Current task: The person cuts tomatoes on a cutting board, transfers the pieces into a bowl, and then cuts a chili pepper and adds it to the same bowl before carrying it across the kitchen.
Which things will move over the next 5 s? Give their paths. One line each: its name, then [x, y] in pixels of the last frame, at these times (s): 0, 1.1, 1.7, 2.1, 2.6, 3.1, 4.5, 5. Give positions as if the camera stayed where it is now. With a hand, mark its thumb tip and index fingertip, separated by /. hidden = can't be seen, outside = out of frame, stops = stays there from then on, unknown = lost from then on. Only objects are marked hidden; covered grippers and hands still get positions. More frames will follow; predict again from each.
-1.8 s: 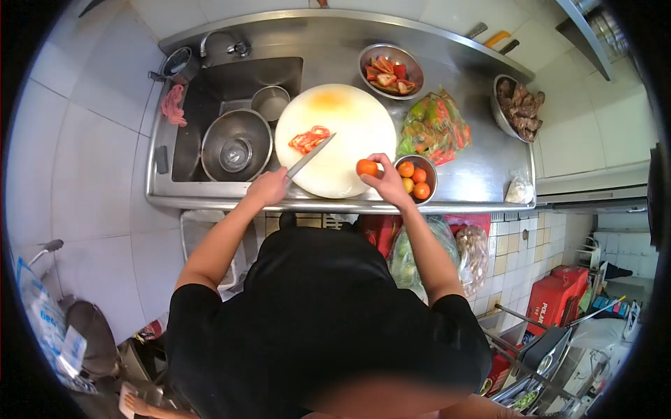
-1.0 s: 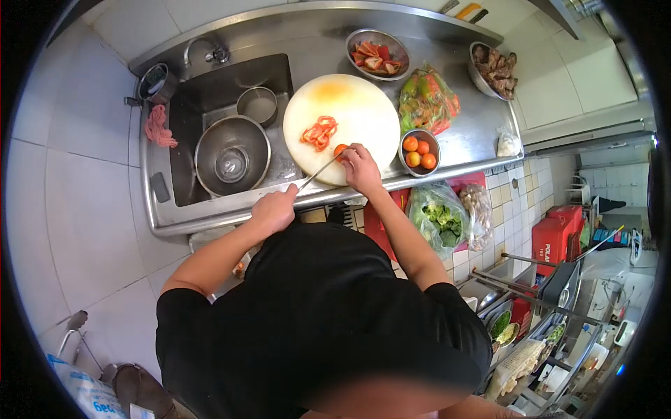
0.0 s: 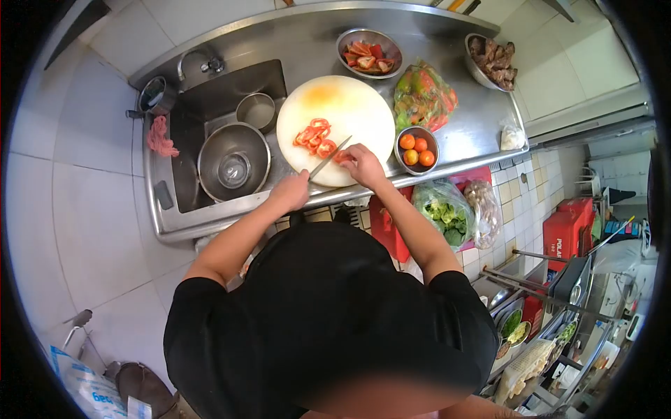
kitchen knife: [325, 162] [330, 166] [331, 171] [333, 175] [345, 173] [353, 174] [322, 176] [338, 170]
orange-red tomato: [342, 157] [334, 153] [337, 156] [340, 157] [347, 162] [327, 146] [337, 161] [343, 161]
left hand: [302, 186]/[302, 177] [305, 194]/[306, 185] [312, 199]/[307, 194] [316, 199]/[310, 195] [325, 197]/[321, 191] [334, 190]/[330, 187] [298, 202]/[300, 191] [314, 196]/[313, 186]
right hand: [345, 161]/[345, 154] [341, 159]/[341, 155] [345, 161]/[346, 157] [348, 165]/[349, 162] [350, 173]/[352, 170] [320, 147]/[329, 127] [343, 168]/[342, 163] [349, 170]/[348, 168]

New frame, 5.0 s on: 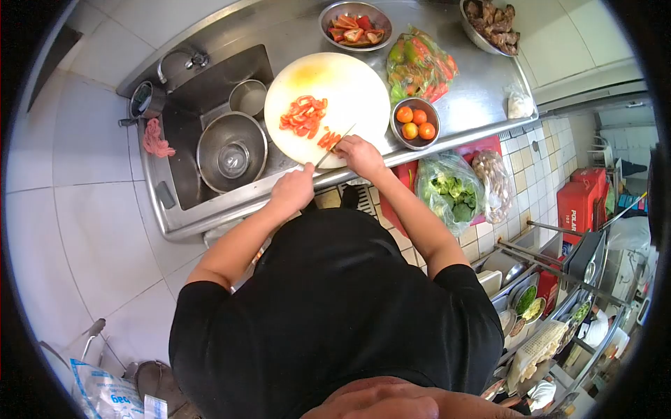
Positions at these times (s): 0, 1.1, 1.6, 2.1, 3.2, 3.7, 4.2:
kitchen knife: [329, 152] [312, 136] [306, 165] [312, 150] [324, 148] [333, 154] [339, 143]
orange-red tomato: [405, 114] [337, 138] [327, 140] [336, 145] stops
left hand: [306, 182]/[305, 171] [295, 166]/[292, 159] [279, 201]/[279, 191] [295, 177]/[290, 173] [302, 178]/[299, 171] [310, 184]/[310, 175] [319, 166]/[314, 162]
right hand: [341, 151]/[340, 149] [339, 146]/[336, 131] [330, 145]/[332, 139] [339, 154]/[340, 144] [338, 148]/[337, 140] [342, 152]/[342, 146] [345, 149]/[343, 149]

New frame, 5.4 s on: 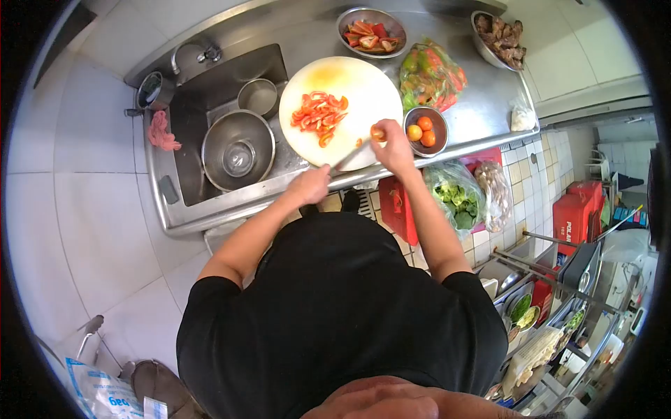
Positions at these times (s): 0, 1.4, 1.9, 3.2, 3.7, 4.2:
kitchen knife: [349, 158] [337, 163] [351, 151] [334, 151] [342, 144] [342, 148]
orange-red tomato: [377, 135] [347, 147] [350, 147] hidden hidden hidden
yellow-orange tomato: [414, 132] [414, 132] [414, 132] [350, 139] [348, 136] [357, 142]
left hand: [328, 176]/[324, 172] [316, 191]/[312, 182] [330, 177]/[325, 172] [313, 177]/[307, 172] [319, 169]/[320, 160] [319, 175]/[315, 168]
right hand: [373, 137]/[377, 125] [352, 156]/[352, 153] [365, 156]/[360, 153] [349, 146]/[350, 137] [353, 140]/[354, 133] [361, 150]/[360, 141]

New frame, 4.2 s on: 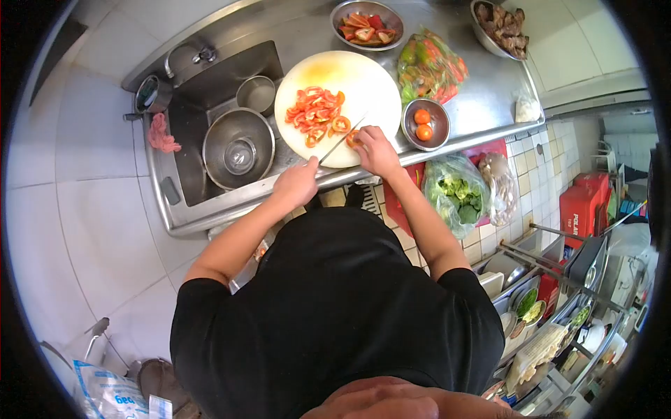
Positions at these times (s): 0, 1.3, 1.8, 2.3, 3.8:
kitchen knife: [338, 145] [353, 148] [340, 159] [350, 156] [326, 157]
left hand: [315, 173]/[311, 166] [330, 173]/[328, 168] [316, 183]/[311, 178] [322, 182]/[323, 176] [298, 188]/[300, 176]

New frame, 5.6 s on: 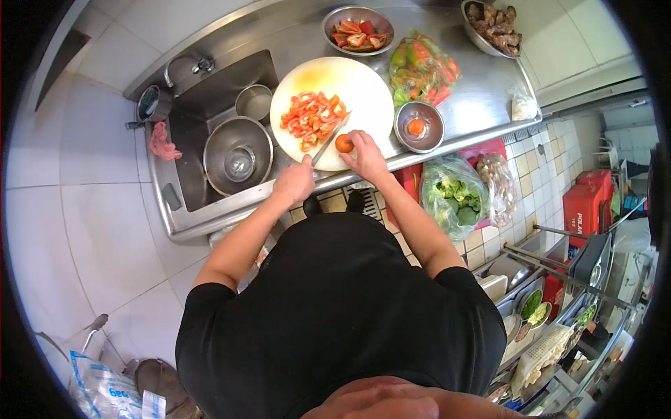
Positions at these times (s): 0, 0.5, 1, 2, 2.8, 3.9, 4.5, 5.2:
kitchen knife: [327, 144] [316, 164] [324, 148] [333, 150] [341, 157] [335, 157] [359, 138] [322, 144]
orange-red tomato: [344, 144] [340, 142] [353, 142] [345, 145] [351, 146] [350, 147] [331, 131] [343, 134]
left hand: [311, 167]/[306, 163] [286, 196]/[287, 187] [306, 172]/[301, 170] [307, 180]/[309, 172] [324, 183]/[317, 179] [312, 179]/[308, 175] [333, 170]/[328, 164] [310, 161]/[305, 158]
right hand: [344, 151]/[348, 135] [344, 148]/[344, 139] [354, 148]/[357, 139] [356, 150]/[347, 145] [358, 153]/[356, 148] [361, 149]/[354, 145] [322, 135]/[330, 115] [340, 138]/[341, 120]

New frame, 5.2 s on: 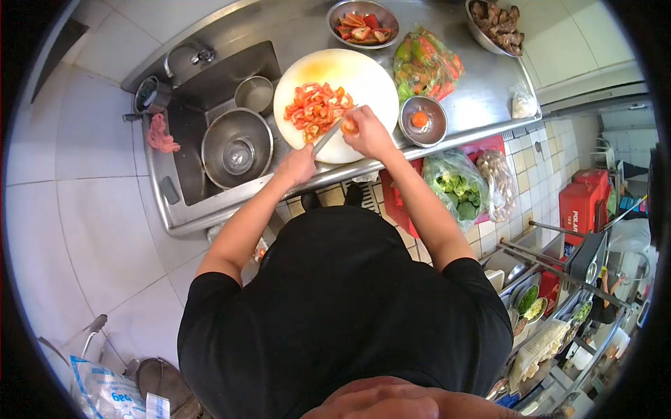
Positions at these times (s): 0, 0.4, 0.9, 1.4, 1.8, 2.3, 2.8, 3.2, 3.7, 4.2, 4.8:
kitchen knife: [327, 136] [330, 142] [337, 149] [343, 147] [339, 137] [340, 152] [355, 148] [337, 127] [326, 156] [326, 145] [340, 150]
orange-red tomato: [349, 127] [349, 143] [353, 140] [356, 143] [357, 147] [353, 143] [354, 138] hidden hidden hidden hidden
red tomato: [419, 119] [419, 119] [419, 119] [419, 119] [419, 119] [419, 119] [415, 117] [356, 135] [349, 137] [356, 140] [351, 136]
left hand: [315, 153]/[309, 151] [305, 170]/[305, 163] [317, 171]/[312, 166] [323, 168]/[316, 163] [321, 158]/[316, 155] [320, 175]/[314, 170] [334, 167]/[328, 165] [322, 149]/[315, 145] [303, 186]/[299, 178] [303, 171]/[304, 163] [316, 177]/[315, 169]
right hand: [346, 131]/[347, 113] [357, 147]/[351, 140] [362, 146]/[354, 138] [365, 148]/[360, 140] [366, 150]/[361, 142] [363, 145]/[357, 140] [412, 120]/[418, 106] [358, 141]/[358, 120] [349, 142]/[353, 130] [357, 146]/[360, 134] [357, 146]/[358, 140]

